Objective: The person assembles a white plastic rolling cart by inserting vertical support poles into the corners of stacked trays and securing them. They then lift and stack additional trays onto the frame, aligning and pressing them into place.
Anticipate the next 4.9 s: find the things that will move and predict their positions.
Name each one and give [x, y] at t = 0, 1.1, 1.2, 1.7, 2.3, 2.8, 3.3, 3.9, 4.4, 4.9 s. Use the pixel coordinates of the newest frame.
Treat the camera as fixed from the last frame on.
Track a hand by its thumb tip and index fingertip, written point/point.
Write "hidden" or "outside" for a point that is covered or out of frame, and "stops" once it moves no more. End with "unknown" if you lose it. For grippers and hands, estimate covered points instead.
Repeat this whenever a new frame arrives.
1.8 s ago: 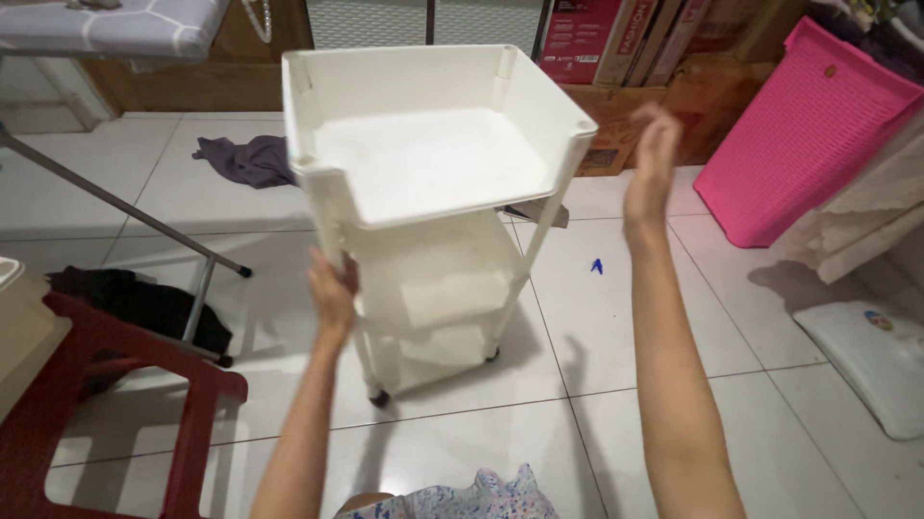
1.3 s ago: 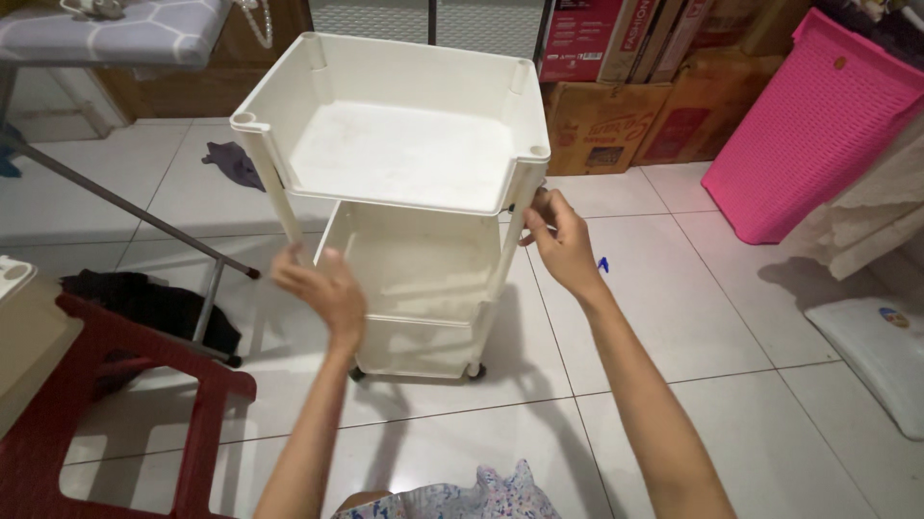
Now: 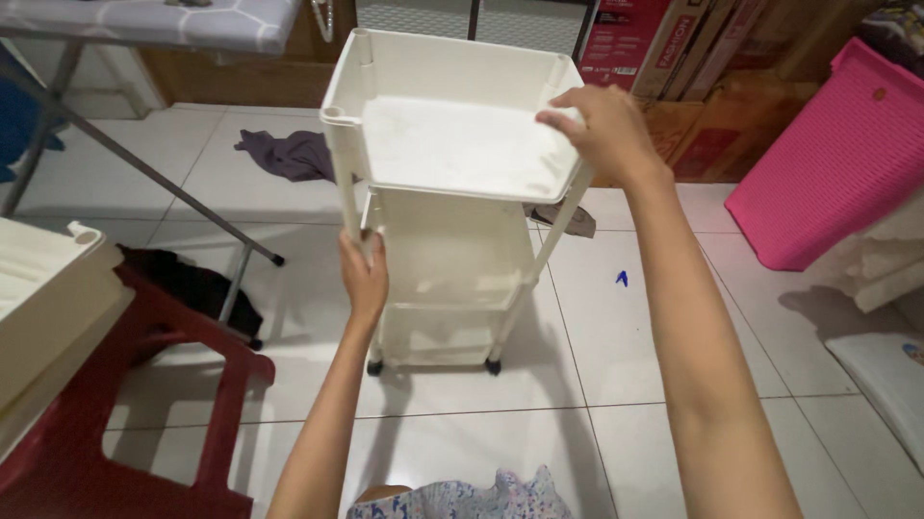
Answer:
white plastic rolling cart: [448, 209] [482, 220] [473, 216] [475, 215] [472, 212] [474, 213] [472, 212] [480, 206] [493, 218] [486, 225]
left hand: [371, 242]/[357, 234] [410, 286]/[407, 279] [403, 282]/[391, 266] [407, 290]/[364, 282] [380, 332]/[358, 324] [374, 332]/[361, 322] [379, 331]/[372, 323] [367, 231]/[365, 216] [376, 225]/[397, 253] [364, 204]/[397, 231]
right hand: [542, 118]/[554, 109] [404, 137]/[438, 76] [516, 173]/[573, 146] [541, 278]/[555, 254] [540, 286]/[563, 262] [560, 238]/[560, 234] [554, 236]/[559, 226] [555, 255]/[565, 253] [575, 222]/[587, 233] [580, 228]/[589, 234]

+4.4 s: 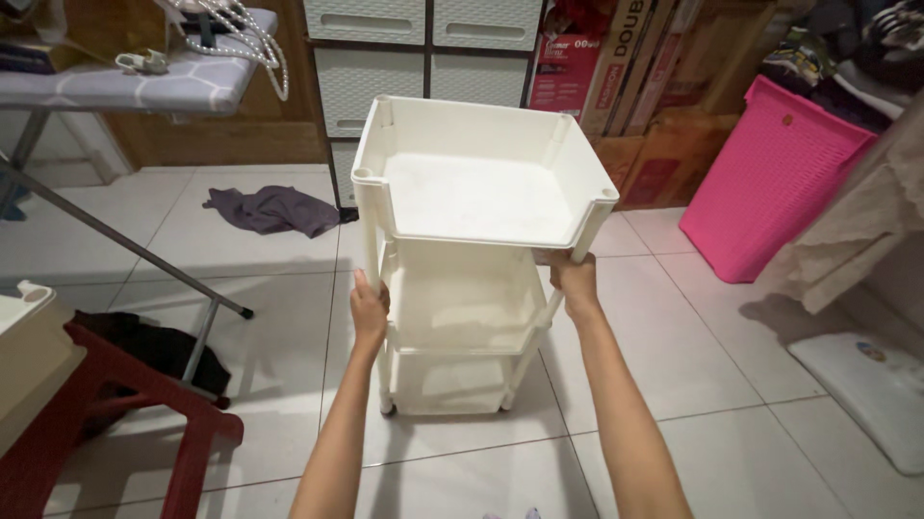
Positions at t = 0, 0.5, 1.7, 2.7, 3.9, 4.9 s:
left hand: [356, 275]/[379, 301] [346, 255]/[378, 280] [374, 293]/[405, 314] [382, 293]/[403, 313] [343, 326]/[397, 340] outside
right hand: [547, 257]/[559, 266] [553, 262]/[561, 267] [383, 353]/[393, 346] [301, 185]/[313, 145] [354, 109]/[370, 78] [37, 397]/[22, 322]

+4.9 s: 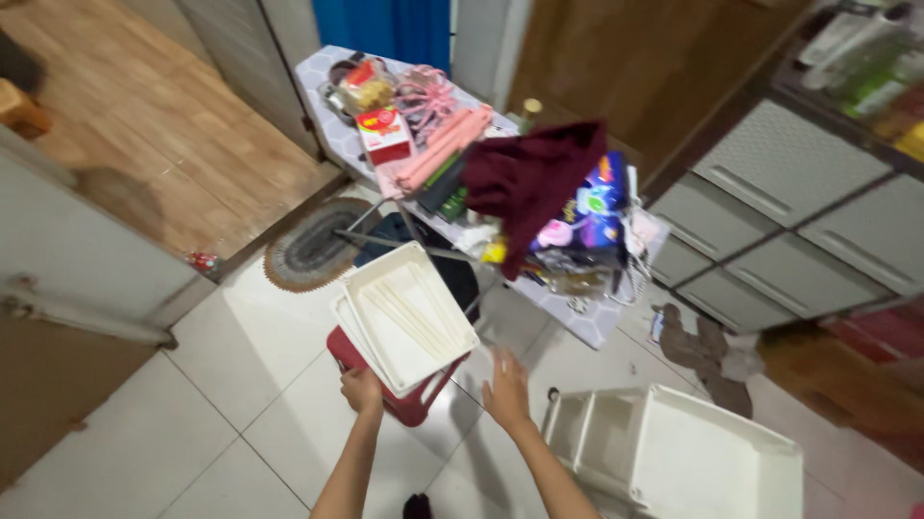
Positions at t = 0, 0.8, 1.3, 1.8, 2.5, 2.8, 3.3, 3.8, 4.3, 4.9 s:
bundle of white plastic poles: [409, 314] [398, 315] [386, 291] [511, 327] [639, 405] [655, 397] [667, 386] [670, 400] stops
left hand: [369, 366]/[355, 367] [330, 368]/[329, 368] [397, 316]/[391, 312] [523, 358]/[525, 349] [652, 437]/[642, 423] [666, 433]/[649, 412] [661, 409]/[655, 391] [662, 425]/[654, 404] stops
right hand: [484, 383]/[496, 347] [415, 348]/[424, 319] [409, 340]/[418, 319] [509, 397]/[528, 372] outside [914, 500]/[894, 490] [896, 490]/[882, 482] [923, 462]/[920, 463] outside [898, 447]/[909, 469]

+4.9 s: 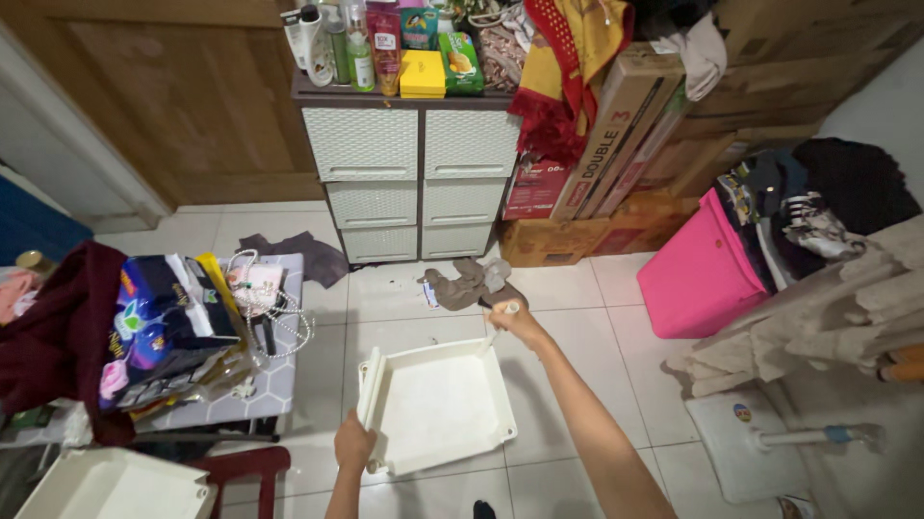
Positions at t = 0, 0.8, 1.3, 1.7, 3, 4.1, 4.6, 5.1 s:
white plastic rolling cart: [437, 405] [437, 405] [437, 405] [437, 405] [460, 417] [469, 413] stops
bundle of white plastic poles: [370, 395] [368, 396] [393, 364] [435, 408] [470, 426] stops
left hand: [373, 428]/[359, 413] [375, 427]/[357, 413] [405, 389]/[396, 378] [440, 412]/[434, 388] [432, 373]/[436, 361] [427, 379]/[440, 368] [424, 384]/[437, 372] [428, 385]/[440, 376]
right hand: [489, 318]/[498, 328] [497, 295]/[498, 313] [524, 325]/[544, 304] [523, 322]/[530, 291] [485, 300]/[495, 319] [485, 322]/[501, 324] [517, 295]/[498, 310] [482, 334]/[495, 337]

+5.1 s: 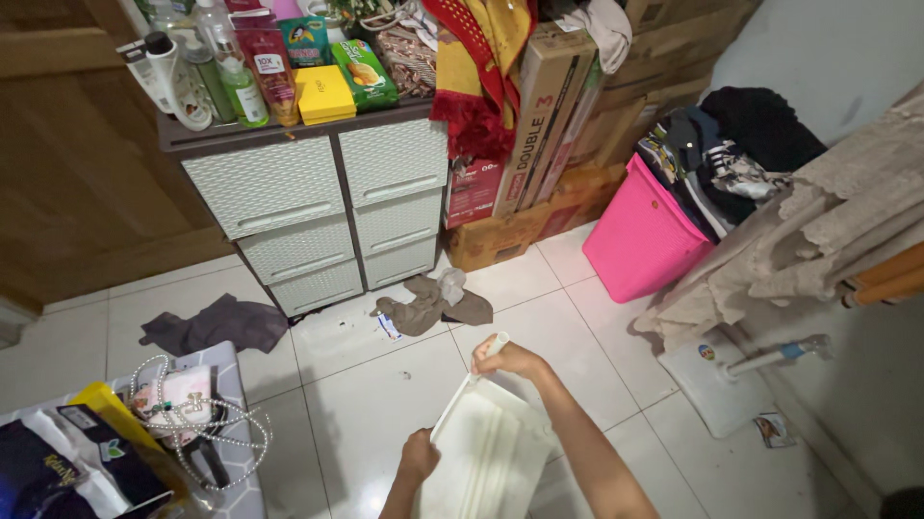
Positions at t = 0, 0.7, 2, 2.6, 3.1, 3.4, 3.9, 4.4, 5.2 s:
left hand: [433, 441]/[442, 426] [456, 424]/[432, 380] [507, 317]/[507, 342] [512, 328]/[503, 354] [460, 384]/[445, 335] [460, 381]/[445, 334] [466, 379]/[450, 342] [469, 391]/[459, 381] [462, 396]/[458, 381]
right hand: [479, 370]/[493, 369] [472, 340]/[480, 350] [496, 403]/[505, 390] [494, 404]/[505, 386] [483, 390]/[510, 333] [488, 376]/[499, 328] [466, 341]/[490, 349] [470, 365]/[499, 357] [458, 369]/[475, 370]

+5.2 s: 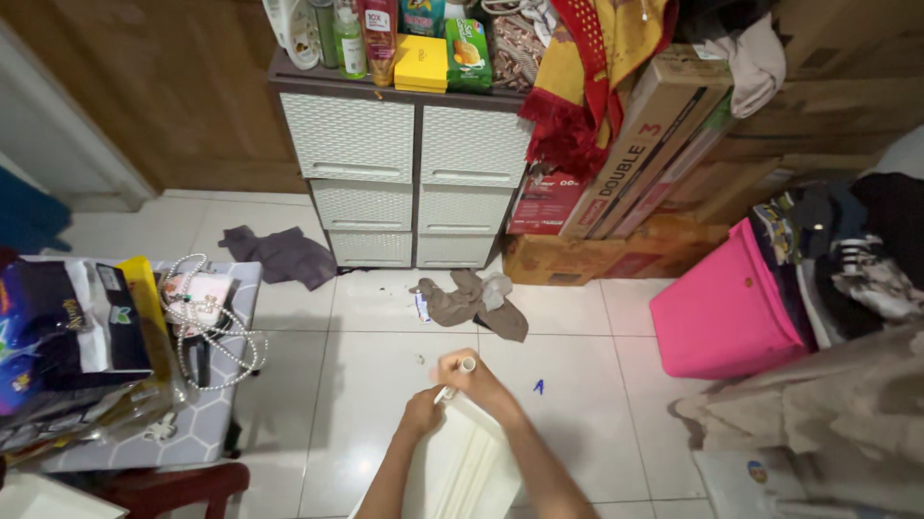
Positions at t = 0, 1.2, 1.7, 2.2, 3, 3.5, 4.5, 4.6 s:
white plastic rolling cart: [455, 464] [467, 475] [477, 487] [455, 508] [454, 500] [461, 496] [460, 505] [462, 504]
left hand: [443, 405]/[447, 389] [430, 434]/[439, 407] [431, 427]/[434, 412] [425, 447]/[434, 418] [422, 446]/[430, 411] [422, 446]/[429, 410] [421, 457]/[423, 420] [408, 489]/[412, 446]
right hand: [438, 377]/[454, 385] [433, 396]/[459, 401] [471, 356]/[455, 379] [443, 386]/[456, 401] [439, 376]/[455, 396] [459, 353]/[456, 388] outside outside/[458, 517]

